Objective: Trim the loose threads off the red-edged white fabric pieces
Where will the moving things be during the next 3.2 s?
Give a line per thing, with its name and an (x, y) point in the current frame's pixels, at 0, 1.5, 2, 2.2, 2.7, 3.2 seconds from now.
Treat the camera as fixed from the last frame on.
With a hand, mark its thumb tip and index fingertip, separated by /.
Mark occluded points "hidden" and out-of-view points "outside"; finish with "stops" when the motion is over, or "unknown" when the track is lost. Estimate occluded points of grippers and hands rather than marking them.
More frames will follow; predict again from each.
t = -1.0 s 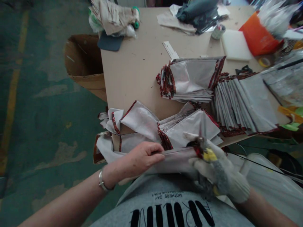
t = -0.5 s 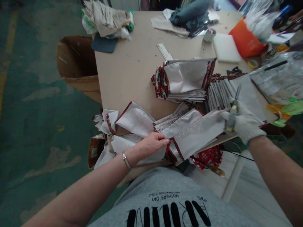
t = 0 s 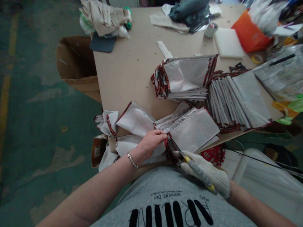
red-edged white fabric piece: (140, 150) (194, 160) (194, 139) (194, 132) stops
red-edged white fabric piece: hidden (121, 174) (143, 156) stops
left hand: (169, 138)/(168, 140) (147, 160)/(145, 164) (169, 139)/(167, 141) stops

